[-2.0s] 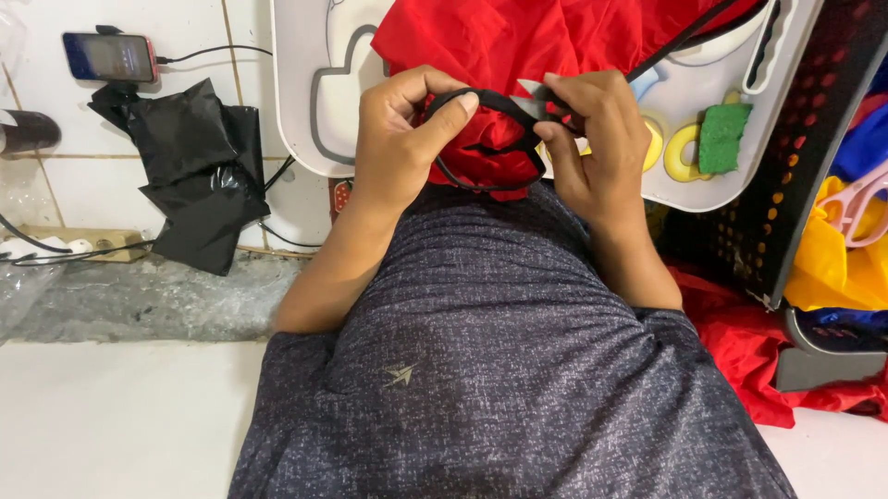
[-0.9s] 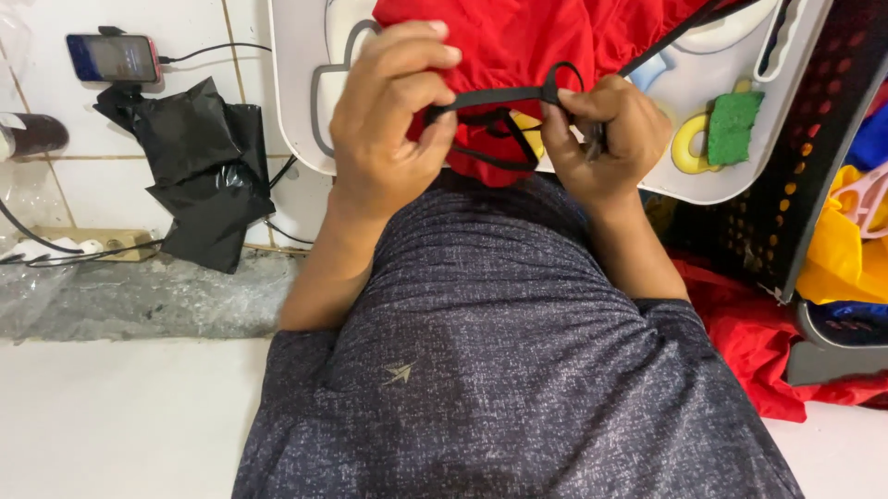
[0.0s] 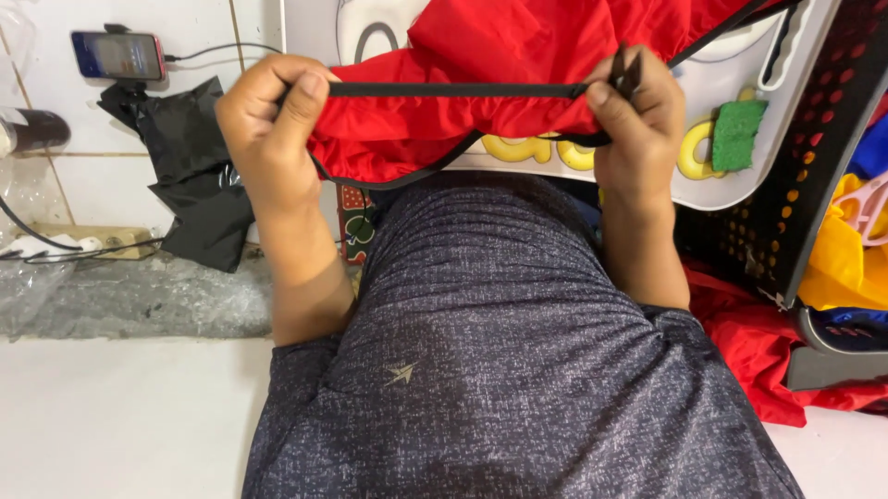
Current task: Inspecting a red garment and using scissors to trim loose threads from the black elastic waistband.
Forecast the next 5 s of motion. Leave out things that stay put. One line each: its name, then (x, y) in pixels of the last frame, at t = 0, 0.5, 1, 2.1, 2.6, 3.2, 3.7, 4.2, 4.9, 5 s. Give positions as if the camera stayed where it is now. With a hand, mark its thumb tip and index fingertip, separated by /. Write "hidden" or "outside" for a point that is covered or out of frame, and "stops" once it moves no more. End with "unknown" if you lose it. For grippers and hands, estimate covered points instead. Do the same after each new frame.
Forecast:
red garment with black elastic trim: (493, 69) (493, 69) (524, 57) (518, 62) (505, 60) (505, 72) (516, 60) (511, 60) (505, 68) (504, 67)
black thread snips: (624, 78) (648, 70) (568, 140) (556, 176) (589, 142) (621, 91) (545, 178) (596, 151) (641, 97) (648, 84)
left hand: (320, 81)/(333, 82) (276, 70)/(289, 74) (467, 139)/(444, 77) (422, 96)/(412, 126) (403, 90)/(399, 81) (399, 108)/(395, 121) (484, 123)/(473, 117) (377, 84)/(373, 113) (410, 84)/(413, 92) (398, 85)/(409, 106)
right hand: (594, 90)/(596, 89) (618, 83)/(619, 80) (540, 108)/(563, 110) (548, 112)/(558, 127) (537, 115)/(543, 109) (576, 96)/(576, 99) (503, 124)/(521, 106) (597, 81)/(599, 94) (598, 70)/(601, 76) (607, 64)/(607, 71)

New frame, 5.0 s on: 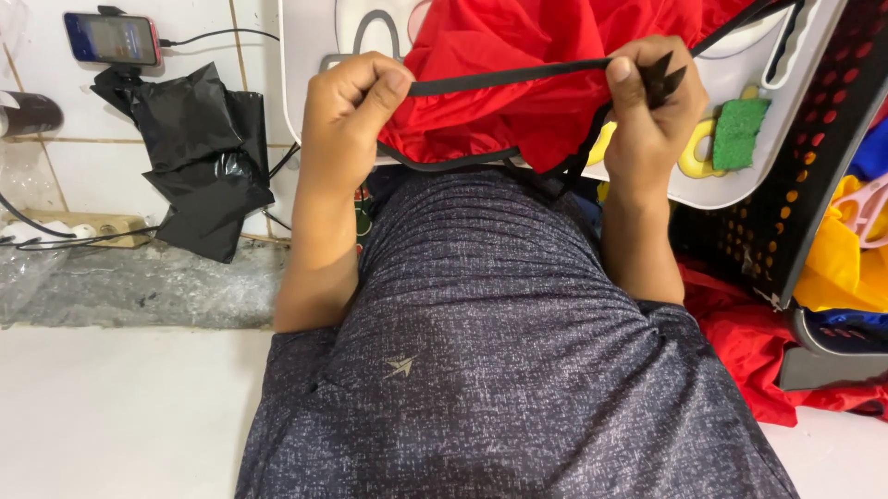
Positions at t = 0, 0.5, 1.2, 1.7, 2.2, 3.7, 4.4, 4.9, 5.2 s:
red garment with black elastic trim: (513, 61) (511, 60) (516, 62) (514, 64) (519, 59) (487, 68) (481, 67) (492, 56) (489, 60)
black thread snips: (658, 83) (635, 83) (578, 102) (612, 83) (669, 86) (714, 75) (737, 93) (648, 126) (584, 147)
left hand: (405, 76)/(415, 98) (408, 75)/(413, 96) (448, 97)/(452, 112) (430, 109)/(436, 109) (411, 76)/(409, 85) (346, 76)/(358, 92) (330, 88)/(335, 97) (475, 114)/(478, 87) (485, 119)/(498, 121)
right hand: (617, 61)/(616, 68) (586, 63)/(593, 70) (531, 103)/(529, 95) (562, 90)/(558, 73) (618, 71)/(628, 58) (672, 66)/(670, 64) (696, 74)/(695, 75) (586, 91)/(633, 46) (567, 94)/(572, 86)

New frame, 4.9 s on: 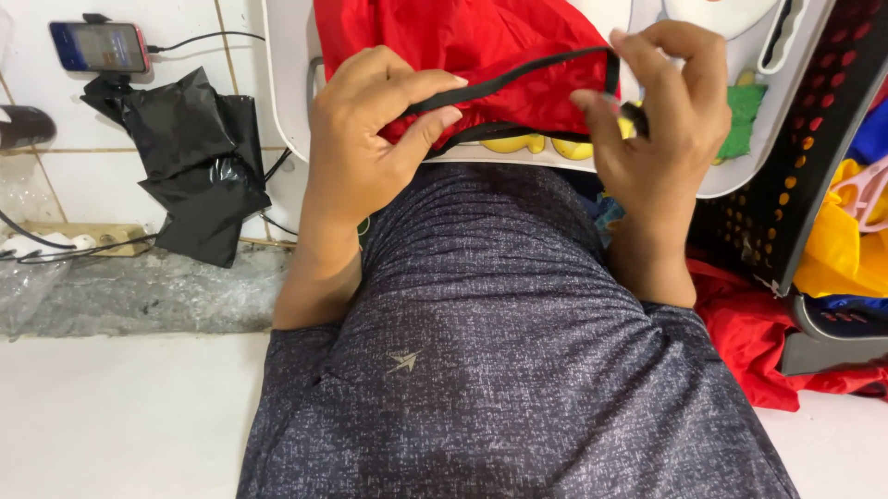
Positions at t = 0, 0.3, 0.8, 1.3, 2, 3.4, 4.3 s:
red garment with black elastic trim: (472, 53) (469, 57) (463, 69) (448, 65) (472, 66) (485, 69) outside
black thread snips: (634, 116) (570, 141) (609, 174) (615, 139) (558, 196) (622, 119) (750, 22)
left hand: (458, 112)/(458, 85) (468, 117)/(480, 119) (407, 132)/(400, 153) (380, 106)/(375, 125) (410, 94)/(404, 125) (446, 151)/(455, 111) outside
right hand: (571, 84)/(615, 35) (551, 88)/(555, 80) (617, 98)/(613, 125) (593, 83)/(602, 102) (537, 115)/(547, 127) (596, 74)/(596, 66) (739, 59)/(732, 1)

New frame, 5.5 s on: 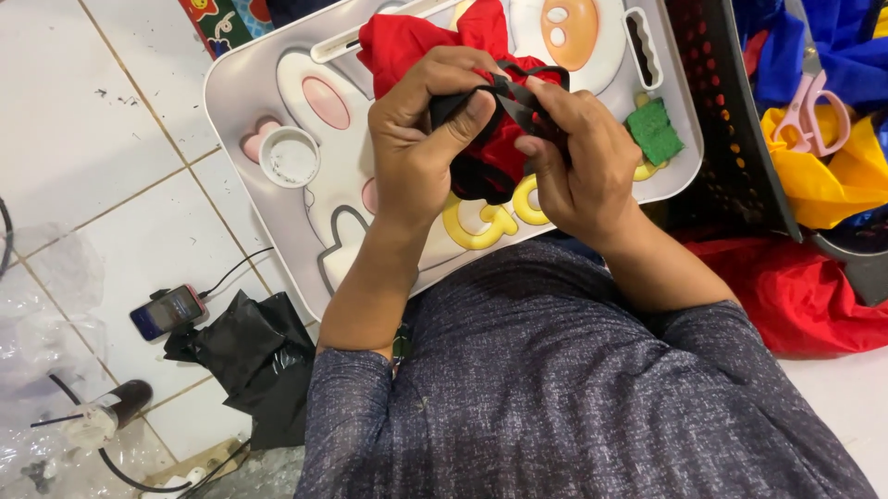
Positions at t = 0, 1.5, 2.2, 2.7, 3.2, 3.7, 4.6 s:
black thread snips: (534, 115) (533, 107) (537, 102) (550, 102) (531, 112) (533, 102) (556, 107)
left hand: (493, 104)/(487, 100) (494, 100)/(507, 89) (502, 101)/(511, 87) (500, 105)/(508, 87) (481, 97)/(489, 77) (492, 102)/(491, 81) (496, 102)/(497, 84)
right hand: (513, 131)/(536, 86) (518, 127)/(538, 81) (522, 118)/(540, 77) (532, 114)/(544, 79) (514, 128)/(532, 84) (515, 120)/(540, 76) (534, 121)/(563, 76)

